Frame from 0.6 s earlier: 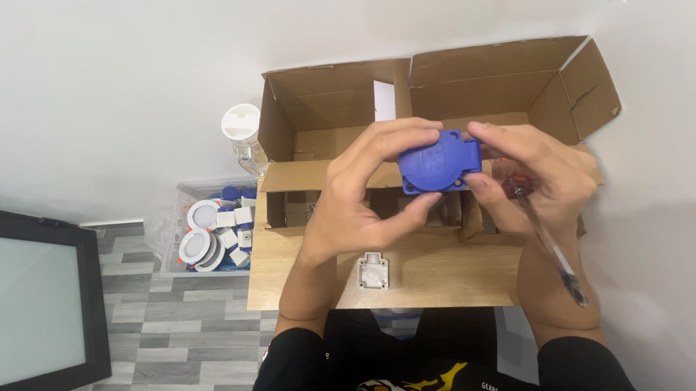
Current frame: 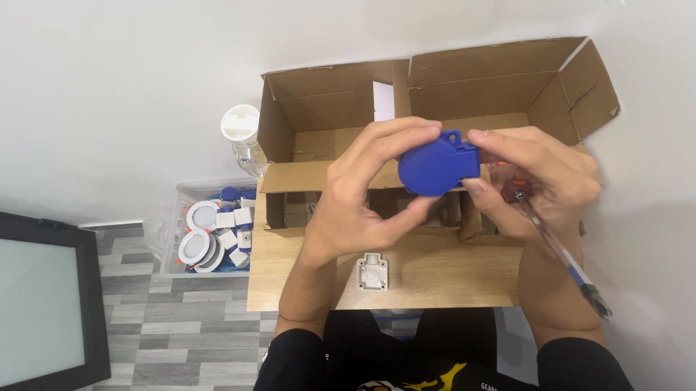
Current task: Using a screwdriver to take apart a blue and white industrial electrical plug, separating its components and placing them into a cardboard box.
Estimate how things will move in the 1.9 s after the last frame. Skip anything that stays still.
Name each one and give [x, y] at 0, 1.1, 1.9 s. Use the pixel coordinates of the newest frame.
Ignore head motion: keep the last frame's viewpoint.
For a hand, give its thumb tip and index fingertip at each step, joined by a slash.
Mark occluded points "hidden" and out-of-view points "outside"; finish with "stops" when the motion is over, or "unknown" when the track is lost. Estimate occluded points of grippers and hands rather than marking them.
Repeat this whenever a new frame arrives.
blue plug cover: [437, 165] [344, 142] [315, 126]
orange-handled screwdriver: [547, 237] [547, 228] [392, 276]
left hand: [438, 190]/[432, 134] [372, 143]/[364, 117] [316, 138]/[332, 102]
right hand: [470, 174]/[478, 138] [469, 176]/[462, 158] [380, 307]/[360, 269]

